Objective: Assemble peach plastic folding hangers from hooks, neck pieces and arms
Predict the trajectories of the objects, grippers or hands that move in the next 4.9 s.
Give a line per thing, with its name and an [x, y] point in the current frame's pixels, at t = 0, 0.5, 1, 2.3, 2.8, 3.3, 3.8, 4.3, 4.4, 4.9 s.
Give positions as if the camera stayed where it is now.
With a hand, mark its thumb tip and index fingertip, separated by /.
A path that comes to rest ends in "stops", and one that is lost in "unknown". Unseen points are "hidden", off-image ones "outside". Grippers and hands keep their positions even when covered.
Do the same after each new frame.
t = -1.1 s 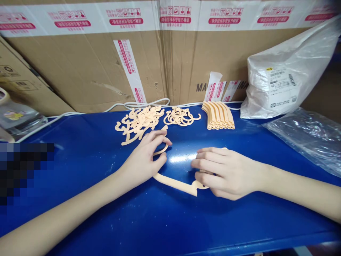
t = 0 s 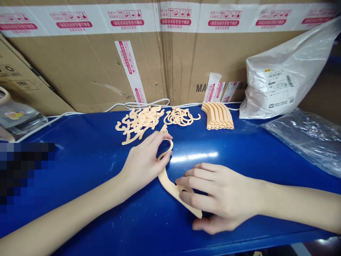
peach folding hanger: [168, 178] [175, 164] [177, 161] [183, 164] [180, 163] [135, 153] [129, 146] stops
left hand: [168, 151]/[172, 140] [168, 158]/[174, 150] [170, 161]/[177, 154] [178, 173]/[187, 151] [185, 179]/[188, 152] [145, 161]/[146, 147] [134, 151]/[138, 135] [132, 149]/[138, 135] [134, 150]/[139, 133] [185, 167]/[184, 144]
right hand: [194, 230]/[182, 200] [197, 173]/[183, 169] [195, 168]/[187, 164] [196, 162]/[192, 160] [196, 156]/[190, 156] [197, 156]/[193, 158] [196, 158]/[192, 160] [195, 160]/[189, 160] [195, 161]/[189, 160] [197, 155]/[188, 137]

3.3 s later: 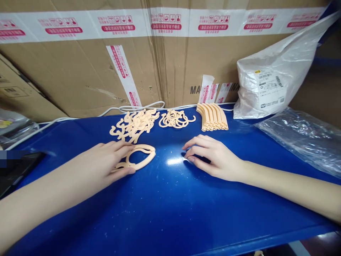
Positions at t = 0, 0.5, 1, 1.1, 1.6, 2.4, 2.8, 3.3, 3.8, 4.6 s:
peach folding hanger: [131, 158] [125, 151] stops
pair of peach hanger arms: hidden hidden hidden hidden hidden hidden hidden [222, 114] [223, 115] [225, 104]
left hand: [139, 166]/[141, 151] [128, 156]/[133, 139] [126, 155]/[132, 139] [128, 155]/[133, 137] [180, 171]/[179, 147] unknown
right hand: [192, 159]/[188, 161] [191, 161]/[187, 163] [190, 164]/[185, 163] [190, 164]/[184, 163] [192, 158]/[183, 139] [191, 159]/[182, 146] [207, 119]/[208, 115] [219, 112]/[224, 107] [219, 113]/[225, 107] [226, 108]/[228, 99]

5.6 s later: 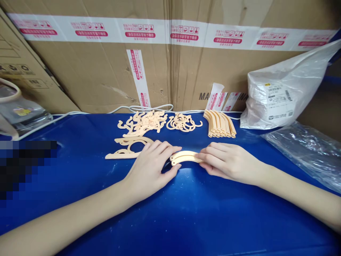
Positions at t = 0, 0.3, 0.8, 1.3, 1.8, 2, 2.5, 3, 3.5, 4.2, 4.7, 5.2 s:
pair of peach hanger arms: [191, 156] [189, 157] [187, 160] [186, 163] [187, 171] [187, 172] [188, 172] [191, 172] [190, 172] [191, 173] [193, 176] [193, 177]
peach hanger hook: [197, 125] [197, 125] [197, 125] [197, 125] [197, 125] [197, 125] [197, 125] [197, 125] [197, 125] [194, 123] [187, 131] [175, 153]
left hand: [180, 164]/[182, 153] [180, 163]/[180, 157] [174, 164]/[176, 162] [180, 166]/[181, 163] [179, 174]/[178, 170] [179, 174]/[179, 170] [179, 175]/[179, 171] [186, 177]/[181, 167] [185, 171]/[182, 167] [184, 173]/[182, 169] [183, 179]/[185, 175] [168, 153]/[168, 154]
right hand: [202, 164]/[198, 159] [200, 165]/[196, 160] [202, 168]/[193, 161] [202, 171]/[194, 166] [203, 178]/[195, 171] [203, 178]/[196, 172] [202, 179]/[196, 172] [203, 153]/[198, 149] [207, 125]/[210, 126] [199, 124]/[200, 125] [192, 136]/[192, 138] [181, 158]/[184, 162]

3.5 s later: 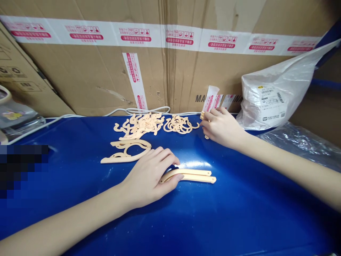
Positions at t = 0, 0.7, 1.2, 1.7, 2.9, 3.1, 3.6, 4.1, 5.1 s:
peach hanger hook: [194, 127] [190, 126] [183, 134] [172, 156] [168, 159] [169, 160] [168, 158] stops
left hand: [182, 174]/[179, 170] [181, 176]/[179, 172] [180, 182]/[182, 178] [165, 157]/[165, 157] [166, 159]/[164, 157] [166, 158]/[160, 162] [165, 155]/[163, 158] [132, 125]/[126, 128] [127, 116]/[121, 120]
right hand: [204, 127]/[206, 128] [196, 126]/[197, 127] [189, 138]/[189, 140] [178, 161]/[181, 165] [176, 160]/[180, 159] [195, 157]/[189, 154] [203, 160]/[191, 153] stops

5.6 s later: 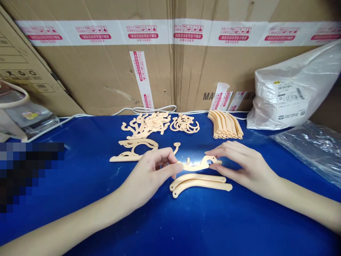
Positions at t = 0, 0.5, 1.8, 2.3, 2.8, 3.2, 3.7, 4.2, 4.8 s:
peach hanger neck piece: [199, 166] [203, 153] [208, 150] stops
peach hanger neck piece: hidden hidden [147, 128] [180, 146] [195, 170] [195, 168] [200, 156] [201, 159] [204, 167]
left hand: [185, 164]/[175, 173] [177, 150]/[171, 145] [147, 129]/[142, 131] [177, 155]/[170, 159] [194, 176]/[186, 182] [189, 175]/[184, 175] [180, 162]/[184, 158] [179, 165]/[187, 162] [182, 170]/[190, 168]
right hand: [213, 166]/[208, 156] [221, 152]/[212, 144] [225, 150]/[223, 152] [221, 156]/[218, 149] [214, 175]/[212, 169] [217, 171]/[214, 167] [222, 158]/[218, 154] [218, 163]/[212, 154] [214, 165]/[210, 160]

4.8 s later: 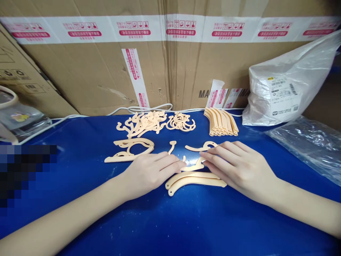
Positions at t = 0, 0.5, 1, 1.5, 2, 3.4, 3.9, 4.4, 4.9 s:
peach hanger hook: [171, 151] [171, 151] [176, 162] [176, 163] [176, 163] [178, 163] [177, 160] [175, 164] [172, 159]
peach hanger neck piece: [198, 165] [203, 152] [203, 151] [203, 150] [203, 149] [201, 150] stops
left hand: [176, 169]/[184, 166] [174, 158]/[178, 147] [175, 159]/[177, 155] [175, 159]/[177, 156] [175, 159]/[176, 157] [178, 167]/[181, 164] [178, 164]/[176, 166] [174, 168]/[172, 164] [169, 162]/[167, 162]
right hand: [208, 162]/[204, 157] [217, 148]/[213, 145] [213, 147]/[209, 144] [212, 145]/[207, 143] [211, 145]/[208, 142] [204, 162]/[196, 144] [205, 162]/[196, 147] stops

